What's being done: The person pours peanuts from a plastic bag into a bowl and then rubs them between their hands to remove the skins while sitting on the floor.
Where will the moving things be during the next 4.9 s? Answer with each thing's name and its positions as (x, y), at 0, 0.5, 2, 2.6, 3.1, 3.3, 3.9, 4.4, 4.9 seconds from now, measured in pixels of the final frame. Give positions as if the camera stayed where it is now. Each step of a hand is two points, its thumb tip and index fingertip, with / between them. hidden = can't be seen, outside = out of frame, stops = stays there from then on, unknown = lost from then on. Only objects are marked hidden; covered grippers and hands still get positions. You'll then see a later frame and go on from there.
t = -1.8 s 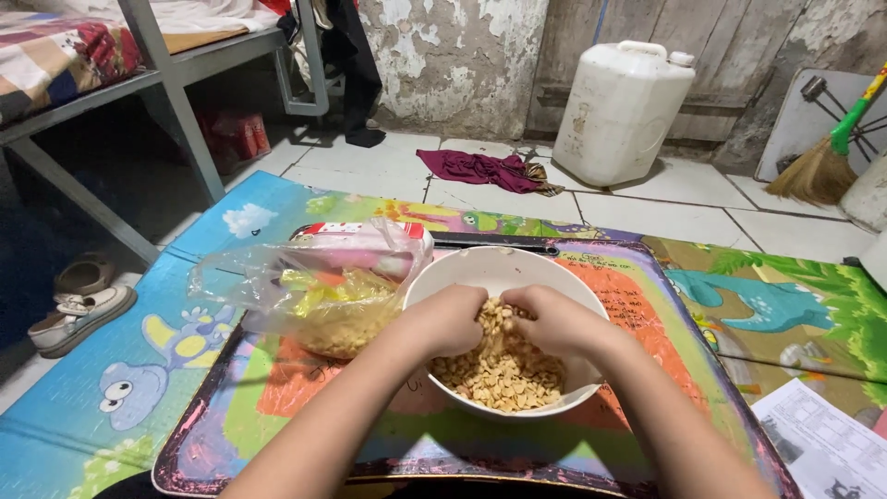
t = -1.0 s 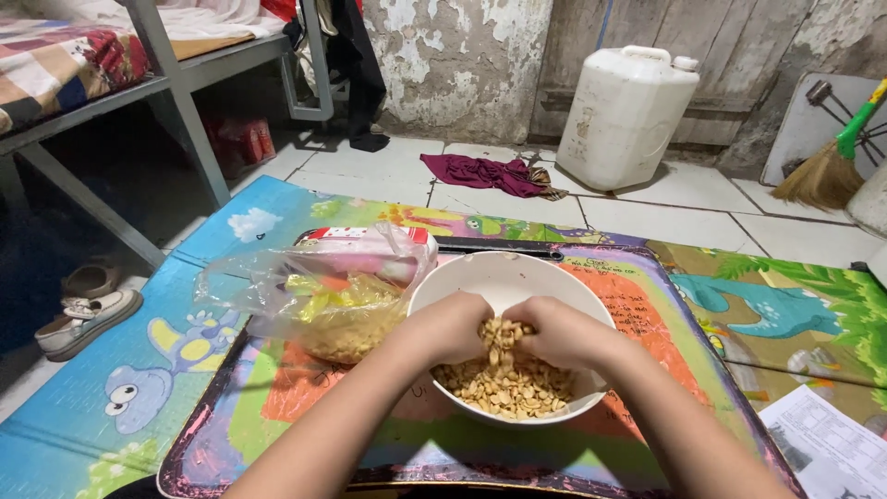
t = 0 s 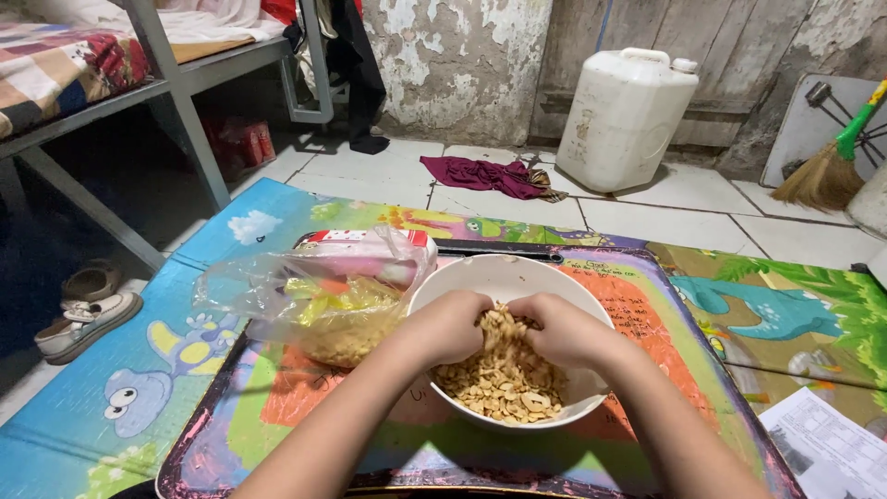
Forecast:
left hand: (471, 330)/(490, 324) (483, 405)/(472, 353) (467, 361)/(487, 326) (468, 348)/(474, 348) (488, 418)/(484, 350) (477, 390)/(472, 363) (492, 418)/(478, 342) (469, 347)/(477, 332) (482, 404)/(478, 361)
right hand: (530, 342)/(499, 329) (522, 410)/(498, 361) (536, 370)/(497, 339) (525, 351)/(500, 340) (518, 414)/(507, 346) (522, 389)/(519, 364) (523, 410)/(500, 353) (523, 337)/(498, 320) (528, 399)/(501, 360)

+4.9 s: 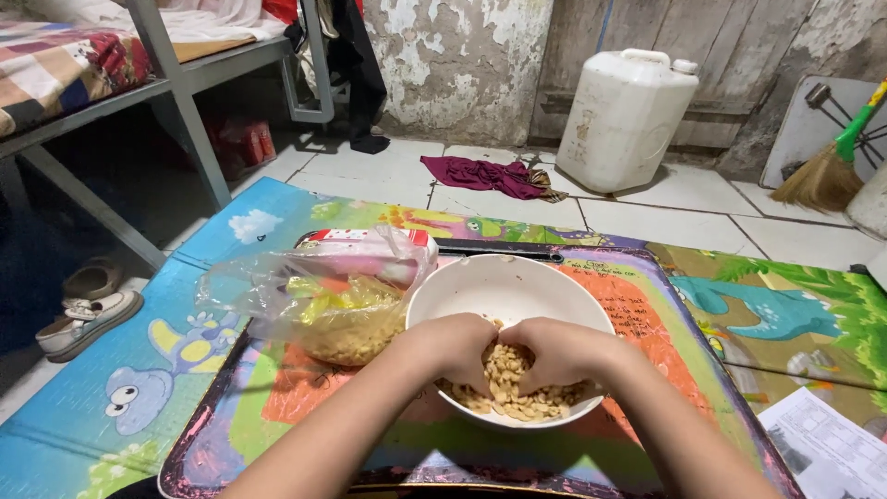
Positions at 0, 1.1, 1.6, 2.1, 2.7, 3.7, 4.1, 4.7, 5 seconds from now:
left hand: (484, 404)/(480, 361) (477, 360)/(475, 347) (506, 428)/(488, 332) (479, 359)/(478, 346) (512, 428)/(486, 333) (450, 353)/(487, 326) (467, 358)/(476, 343) (488, 420)/(477, 331) (490, 378)/(478, 345)
right hand: (530, 398)/(503, 359) (527, 358)/(502, 349) (509, 428)/(497, 349) (525, 362)/(506, 351) (517, 436)/(494, 352) (579, 396)/(526, 336) (523, 367)/(514, 349) (538, 423)/(529, 341) (518, 369)/(507, 342)

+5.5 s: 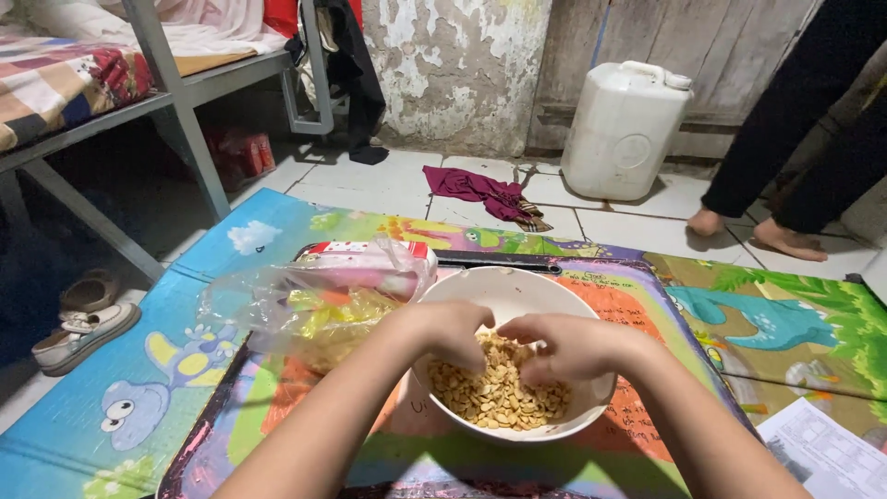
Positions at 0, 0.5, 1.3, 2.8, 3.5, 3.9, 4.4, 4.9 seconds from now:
left hand: (471, 372)/(485, 335) (474, 370)/(474, 350) (468, 371)/(474, 355) (488, 436)/(486, 360) (494, 400)/(494, 334) (486, 398)/(483, 359) (489, 411)/(490, 339) (480, 349)/(480, 344)
right hand: (534, 375)/(509, 341) (518, 381)/(502, 364) (525, 389)/(511, 366) (520, 426)/(500, 373) (519, 441)/(487, 362) (523, 382)/(510, 372) (516, 443)/(488, 352) (528, 358)/(502, 348)

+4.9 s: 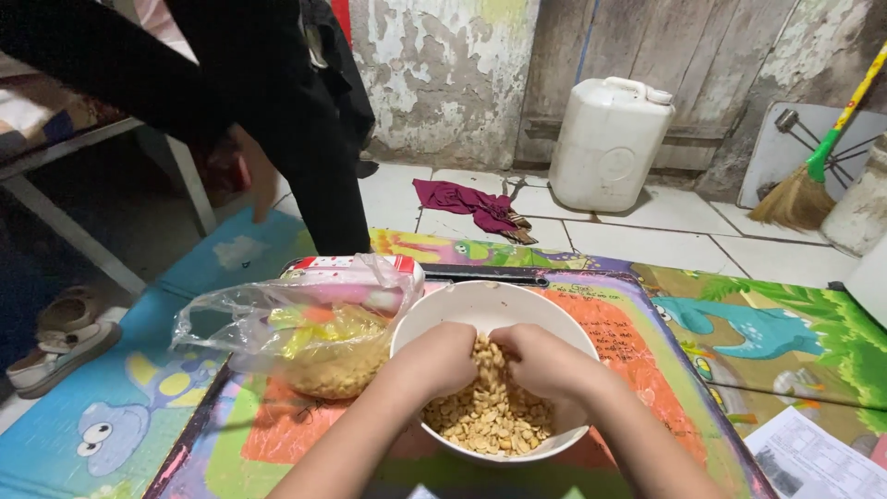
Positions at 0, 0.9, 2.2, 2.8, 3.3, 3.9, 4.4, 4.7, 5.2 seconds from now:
left hand: (467, 362)/(467, 357) (467, 368)/(462, 361) (469, 439)/(471, 368) (492, 373)/(474, 353) (469, 368)/(472, 361) (469, 429)/(473, 384) (501, 382)/(477, 344) (469, 436)/(467, 366) (473, 364)/(473, 355)
right hand: (515, 370)/(490, 361) (510, 378)/(489, 368) (508, 419)/(497, 374) (493, 417)/(483, 362) (508, 378)/(499, 370) (505, 440)/(493, 383) (488, 387)/(488, 354) (504, 430)/(485, 377) (508, 366)/(485, 357)

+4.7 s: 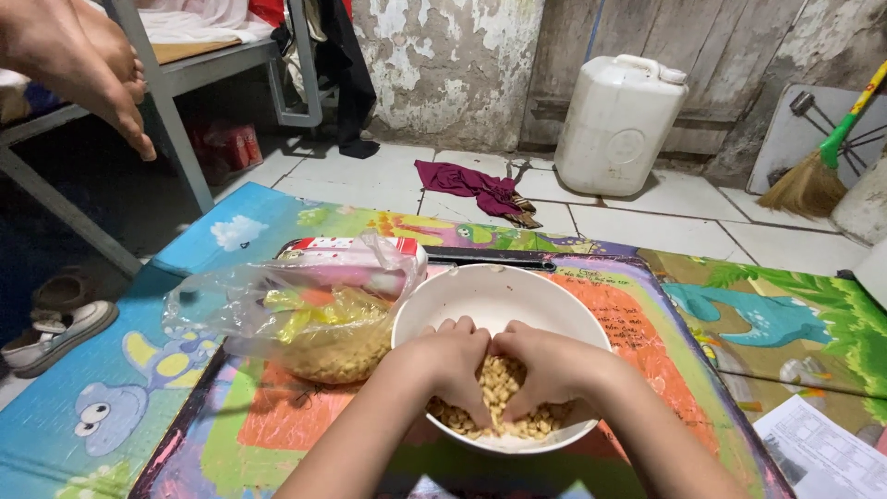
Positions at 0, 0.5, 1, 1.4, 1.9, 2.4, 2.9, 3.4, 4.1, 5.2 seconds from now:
left hand: (478, 430)/(476, 356) (483, 355)/(482, 345) (481, 423)/(481, 375) (497, 343)/(490, 329) (462, 410)/(461, 387) (490, 413)/(485, 321) (468, 393)/(465, 376) (496, 452)/(474, 356) (515, 393)/(481, 339) (479, 445)/(478, 363)
right hand: (515, 425)/(495, 368) (520, 358)/(495, 348) (518, 413)/(499, 378) (514, 358)/(499, 359) (524, 409)/(493, 377) (504, 412)/(487, 355) (516, 389)/(502, 372) (512, 461)/(487, 368) (499, 389)/(489, 351) (510, 448)/(492, 380)

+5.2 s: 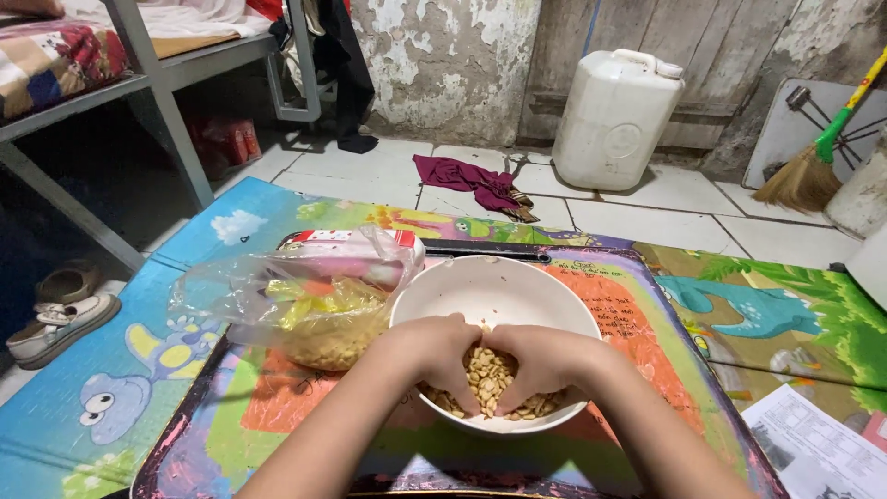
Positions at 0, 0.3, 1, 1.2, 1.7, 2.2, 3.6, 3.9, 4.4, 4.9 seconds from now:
left hand: (472, 423)/(472, 348) (465, 362)/(473, 346) (465, 403)/(460, 373) (453, 359)/(458, 357) (479, 428)/(453, 361) (455, 348)/(468, 343) (465, 407)/(457, 372) (462, 348)/(461, 336) (473, 427)/(466, 363) (459, 351)/(470, 340)
right hand: (502, 426)/(486, 363) (519, 365)/(490, 350) (517, 399)/(492, 370) (528, 359)/(487, 346) (500, 421)/(488, 348) (522, 353)/(484, 346) (508, 400)/(489, 366) (512, 354)/(489, 343) (514, 407)/(490, 362) (521, 352)/(489, 359)

